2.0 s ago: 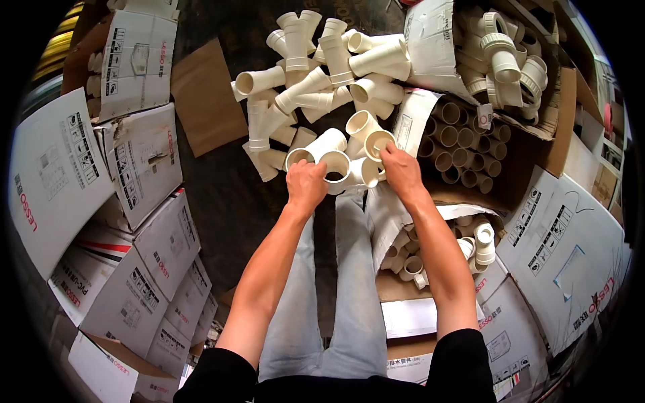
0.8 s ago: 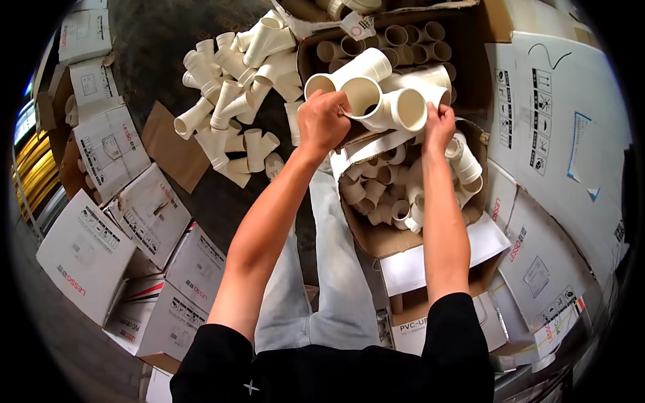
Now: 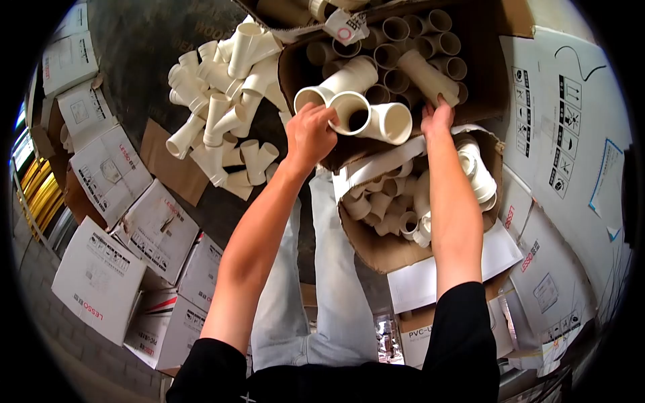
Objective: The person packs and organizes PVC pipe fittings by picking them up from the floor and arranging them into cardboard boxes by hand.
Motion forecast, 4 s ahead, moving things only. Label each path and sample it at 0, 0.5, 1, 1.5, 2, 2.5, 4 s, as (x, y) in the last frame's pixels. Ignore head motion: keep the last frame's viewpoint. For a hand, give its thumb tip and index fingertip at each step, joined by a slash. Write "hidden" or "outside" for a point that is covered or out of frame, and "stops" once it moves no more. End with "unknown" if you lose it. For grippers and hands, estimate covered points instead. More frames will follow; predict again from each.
white PVC Y-branch pipe fitting: (370, 118) (368, 115) (408, 59) (407, 47) (415, 37) stops
white PVC Y-branch pipe fitting: (338, 86) (332, 83) (343, 115) (340, 123) (340, 115) (363, 127) (366, 132)
left hand: (324, 126)/(332, 122) (324, 123)/(333, 115) (336, 137)/(331, 109) (330, 144)/(337, 121) (327, 129)/(328, 110) (323, 114)/(326, 102) (353, 128)/(355, 122)
right hand: (436, 93)/(445, 95) (396, 124)/(397, 117) (426, 86)/(425, 84) (423, 73)/(414, 70) (394, 92)/(397, 86) (400, 118)/(399, 99) (411, 121)/(434, 111)

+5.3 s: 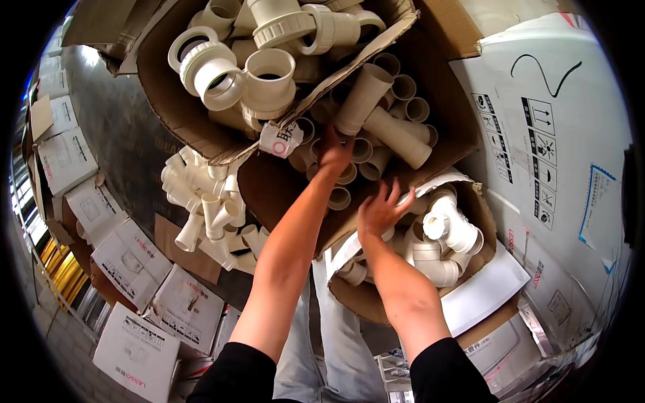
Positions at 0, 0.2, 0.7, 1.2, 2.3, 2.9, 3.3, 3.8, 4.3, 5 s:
white PVC Y-branch pipe fitting: (362, 99) (365, 95) (355, 110) (335, 181) (320, 188) (295, 209) (306, 203) (300, 207) (301, 202) (297, 194)
left hand: (351, 138)/(335, 119) (367, 128)/(344, 101) (354, 145)/(324, 119) (325, 202)/(310, 185) (301, 175)/(297, 182) (276, 199)/(271, 195) (287, 191)/(283, 191) (278, 202)/(273, 189) (285, 189)/(281, 185) (294, 192)/(273, 182)

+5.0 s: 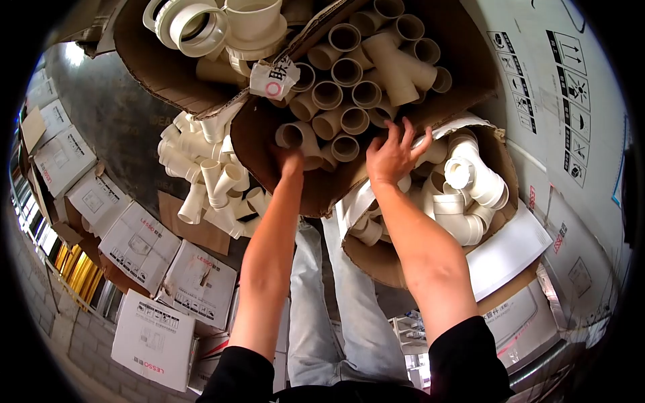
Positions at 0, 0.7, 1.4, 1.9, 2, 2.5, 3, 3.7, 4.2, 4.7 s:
white PVC Y-branch pipe fitting: (397, 69) (397, 69) (398, 64) (403, 30) (406, 24) (402, 30) (400, 21) outside outside (397, 1)
white PVC Y-branch pipe fitting: (299, 143) (296, 135) (321, 108) stops
left hand: (298, 146)/(274, 138) (320, 149)/(305, 138) (411, 91)/(398, 93) (397, 51)/(365, 20) (404, 48)/(378, 10) (374, 52)/(393, 23) (393, 47)/(370, 22) (412, 25)/outside (404, 22)/(388, 6) (398, 30)/(385, 22)

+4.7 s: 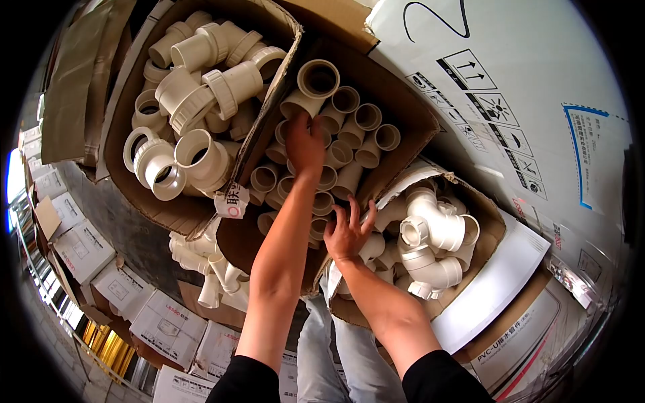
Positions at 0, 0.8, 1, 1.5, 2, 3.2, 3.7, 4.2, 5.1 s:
white PVC Y-branch pipe fitting: (310, 91) (333, 171) (336, 164) (332, 176) (303, 174) (318, 77) (322, 148) stops
left hand: (320, 119)/(309, 115) (330, 158)/(321, 142) (349, 158)/(321, 138) (347, 192)/(306, 164) (288, 190)/(288, 174) (309, 99)/(278, 90) (305, 129)/(296, 126) (292, 192)/(280, 174) (265, 309)/(268, 303)
right hand: (334, 222)/(336, 208) (335, 220)/(336, 206) (335, 221)/(337, 205) (326, 219)/(333, 204) (336, 221)/(336, 208) (334, 222)/(335, 208) (334, 222)/(335, 207) (337, 220)/(337, 211) (272, 299)/(266, 297)

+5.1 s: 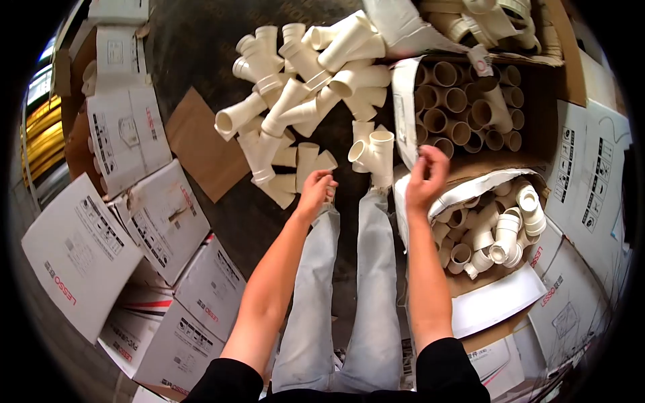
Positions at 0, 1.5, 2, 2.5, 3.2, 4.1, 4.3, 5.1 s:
white PVC Y-branch pipe fitting: hidden (289, 166) (438, 127) (458, 121) (463, 98) (469, 97) (484, 86) (496, 76)
white PVC Y-branch pipe fitting: (374, 156) (369, 174) (504, 153) (507, 143) (507, 135) stops
left hand: (330, 176)/(331, 173) (287, 191)/(282, 194) (434, 150)/(444, 144) (462, 130)/(473, 126) (475, 106)/(484, 98) (491, 111)/(493, 104) (509, 99)/(512, 95) (518, 97)/(520, 83)
right hand: (420, 159)/(423, 151) (367, 216)/(381, 216) (492, 170)/(496, 181) (490, 152)/(496, 159) (486, 151)/(495, 148) stops

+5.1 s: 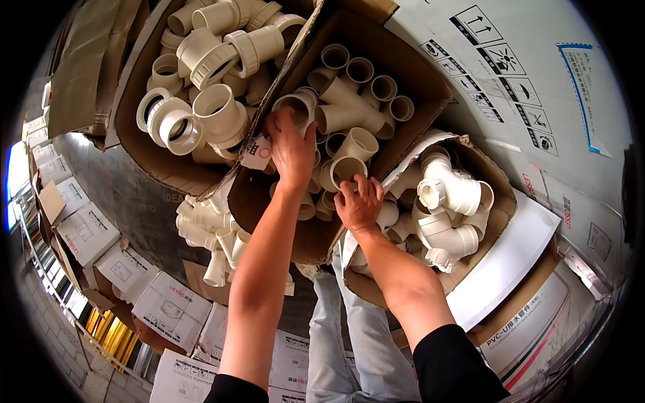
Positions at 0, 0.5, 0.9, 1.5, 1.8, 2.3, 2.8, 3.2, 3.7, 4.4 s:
white PVC Y-branch pipe fitting: (297, 110) (299, 99) (300, 100) (298, 113) (305, 97) (306, 98) (299, 110) (292, 125) stops
white PVC Y-branch pipe fitting: (349, 160) (349, 160) (348, 159) (349, 158) (348, 160) (348, 159) (349, 159) (348, 160) (344, 162) (312, 186)
left hand: (313, 124)/(296, 113) (313, 111)/(310, 108) (315, 113)/(312, 104) (293, 138)/(281, 121) (308, 129)/(292, 101) (295, 127)/(285, 120) (297, 139)/(284, 131) (283, 205)/(281, 192) (274, 222)/(271, 220) (277, 223)/(270, 221)
right hand: (343, 192)/(345, 186) (342, 192)/(343, 186) (343, 192)/(343, 185) (342, 192)/(342, 186) (342, 192)/(341, 185) (341, 192)/(342, 184) (341, 192)/(342, 185) (340, 193)/(342, 185) (341, 191)/(344, 187) (319, 166)/(331, 158)

